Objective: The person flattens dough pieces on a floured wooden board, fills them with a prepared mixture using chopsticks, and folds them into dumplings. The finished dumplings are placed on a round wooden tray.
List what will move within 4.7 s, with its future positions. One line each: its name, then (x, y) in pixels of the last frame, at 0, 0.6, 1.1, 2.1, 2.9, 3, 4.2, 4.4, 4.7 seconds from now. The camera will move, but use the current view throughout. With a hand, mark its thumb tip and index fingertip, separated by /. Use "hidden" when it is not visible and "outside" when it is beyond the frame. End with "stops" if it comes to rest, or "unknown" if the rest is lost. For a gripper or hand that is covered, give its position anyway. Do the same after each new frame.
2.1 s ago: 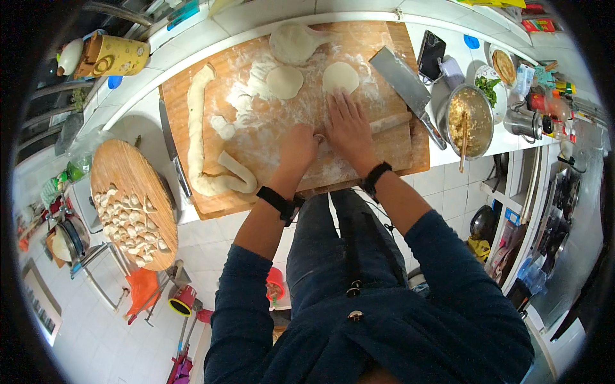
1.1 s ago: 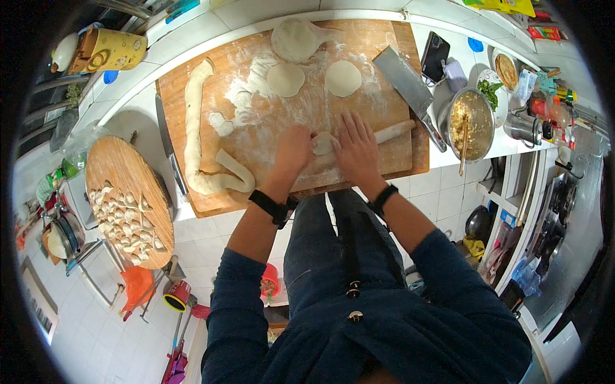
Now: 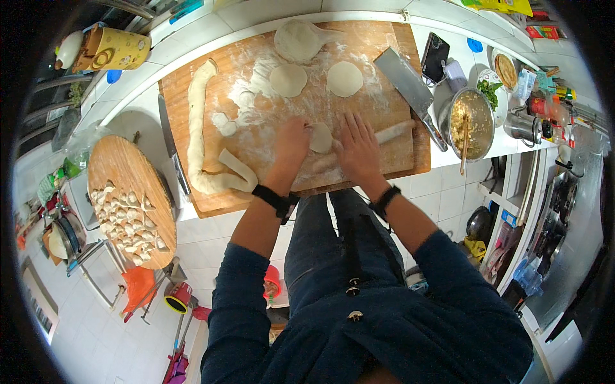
wooden rolling pin: (363, 144) (360, 135) (357, 127) (359, 135) (360, 147) (361, 150) (365, 147) stops
round dough piece: (320, 137) (318, 141) (316, 139) (316, 147) (301, 145) (289, 142) (248, 131) stops
round dough piece: (246, 99) (246, 99) (246, 99) (246, 99) (246, 99) (246, 99) (239, 83) (251, 79) (306, 129)
left hand: (312, 130)/(306, 124) (312, 141)/(307, 137) (310, 137)/(305, 133) (309, 139)/(305, 135) (286, 132)/(281, 131) (274, 130)/(270, 129) (246, 80)/(242, 80) (257, 79)/(253, 77) (298, 121)/(291, 117)
right hand: (336, 136)/(343, 112) (330, 129)/(338, 105) (321, 112)/(328, 86) (328, 131)/(331, 108) (332, 150)/(332, 123) (336, 158)/(335, 132) (345, 164)/(344, 148) stops

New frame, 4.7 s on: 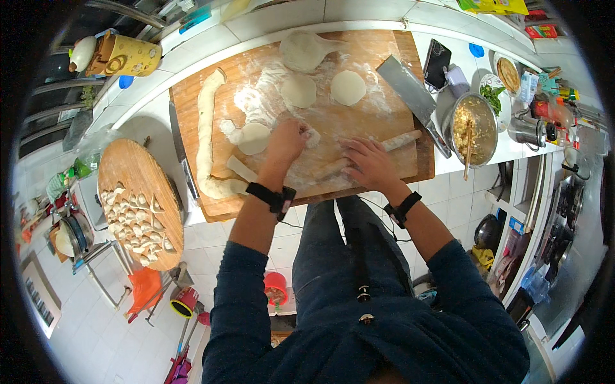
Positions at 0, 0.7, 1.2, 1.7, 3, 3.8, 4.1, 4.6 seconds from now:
wooden rolling pin: (370, 154) (368, 141) (367, 137) (370, 153) (371, 157) (371, 158) (364, 141) (369, 156)
round dough piece: (311, 137) (328, 149) (329, 148) (330, 148) (329, 146) stops
left hand: (304, 129)/(298, 126) (327, 149)/(323, 146) (326, 143)/(321, 140) (326, 140)/(323, 138) (324, 141)/(321, 137) (321, 139)/(317, 136) stops
right hand: (349, 171)/(346, 156) (340, 136)/(342, 112) (339, 135)/(345, 110) (343, 146)/(350, 121) (343, 149)/(353, 125) (345, 150)/(353, 128) (338, 132)/(344, 108) (342, 147)/(350, 124)

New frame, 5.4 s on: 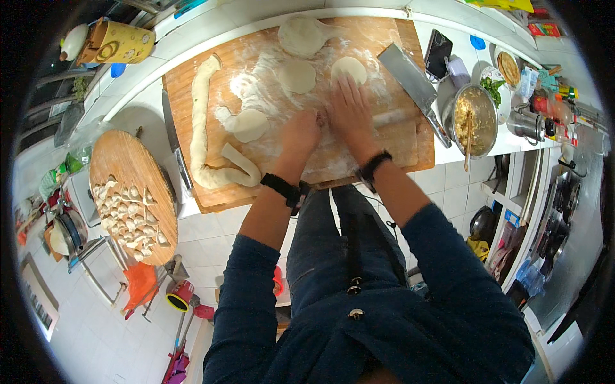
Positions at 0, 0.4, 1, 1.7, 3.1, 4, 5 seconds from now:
wooden rolling pin: (361, 125) (369, 145) (361, 126) (358, 130) (366, 139) (366, 145) (367, 146)
round dough piece: (323, 127) (262, 96) stops
round dough piece: hidden (296, 136) (322, 136) stops
left hand: (322, 122)/(315, 119) (256, 106)/(247, 95) (322, 134)/(316, 130) (319, 136)/(314, 134) (315, 131)/(311, 128) (315, 127)/(312, 124) (312, 133)/(307, 128)
right hand: (329, 109)/(338, 84) (340, 151)/(347, 123) (330, 124)/(334, 100) (328, 128)/(333, 105) (335, 135)/(344, 111) (337, 140)/(344, 115) (337, 146)/(344, 121)

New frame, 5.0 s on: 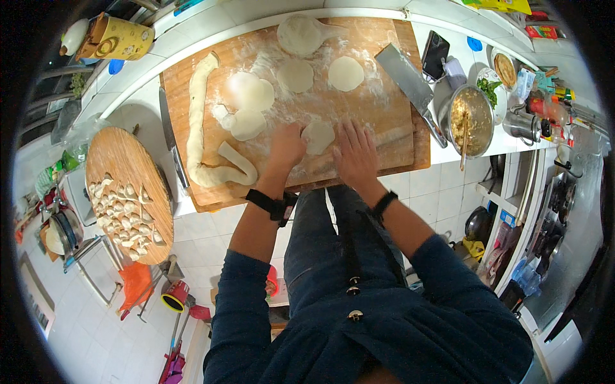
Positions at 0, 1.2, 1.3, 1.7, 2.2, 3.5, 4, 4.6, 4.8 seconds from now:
wooden rolling pin: (363, 146) (362, 149) (365, 146) (363, 125) (366, 136) (368, 146) (368, 148) (361, 126) (365, 142)
round dough piece: (317, 136) (276, 147) stops
round dough piece: (228, 121) (254, 106) (289, 106) (326, 133) (328, 136) (325, 133) stops
left hand: (308, 133)/(304, 128) (259, 105)/(258, 99) (285, 106)/(283, 99) (322, 130)/(318, 128) (321, 131)/(319, 127) (319, 127)/(314, 123) (318, 129)/(311, 130) (320, 130)/(314, 124) (316, 123)/(309, 120)
right hand: (334, 145)/(341, 120) (345, 164)/(342, 150) (347, 163)/(344, 149) (332, 117)/(337, 93) (340, 128)/(345, 104) (342, 136)/(348, 112) (342, 138)/(351, 114) (331, 112)/(340, 88) (339, 135)/(348, 111)

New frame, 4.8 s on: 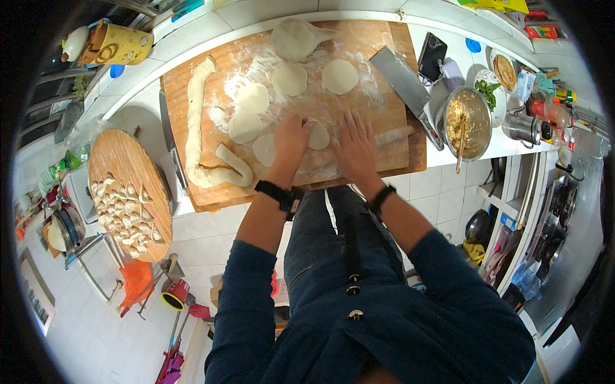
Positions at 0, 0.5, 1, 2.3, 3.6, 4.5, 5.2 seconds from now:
wooden rolling pin: (360, 145) (362, 150) (362, 153) (362, 153) (369, 155) (365, 144) (363, 134)
round dough piece: (317, 135) (319, 137) (319, 139) (279, 116) stops
round dough piece: (217, 114) (217, 114) (217, 114) (242, 90) (324, 112) (331, 140) (326, 140)
left hand: (312, 125)/(305, 123) (313, 130)/(308, 127) (311, 132)/(305, 132) (255, 100)/(249, 96) (319, 109)/(316, 109) (325, 131)/(321, 127) (323, 135)/(317, 133)
right hand: (334, 138)/(343, 114) (334, 141)/(343, 118) (337, 150)/(346, 125) (344, 167)/(340, 155) (350, 160)/(357, 138) (341, 134)/(350, 111) (336, 125)/(345, 102)

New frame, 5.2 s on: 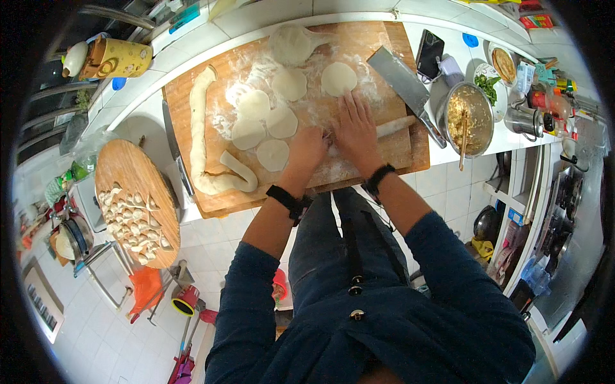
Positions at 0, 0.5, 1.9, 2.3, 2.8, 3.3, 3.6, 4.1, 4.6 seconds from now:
wooden rolling pin: (364, 135) (363, 131) (364, 138) (361, 134) (360, 132) (374, 136) (390, 108) (395, 112) (395, 112)
round dough piece: (329, 143) (325, 139) (325, 138) (323, 138) (324, 137) (286, 165) (273, 181) (323, 163) (391, 156)
left hand: (325, 138)/(320, 137) (323, 133)/(316, 131) (320, 128)/(315, 125) (321, 132)/(317, 130) (322, 131)/(314, 128) (275, 165)/(282, 154) (258, 180)/(269, 168) (312, 159)/(321, 142) (384, 150)/(391, 140)
right hand: (337, 127)/(345, 104) (333, 112)/(340, 89) (336, 122)/(344, 100) (330, 113)/(340, 89) (327, 112)/(337, 89) (366, 137)/(365, 122) (377, 98)/(381, 87) (454, 156)/(451, 147) (472, 134)/(471, 132)

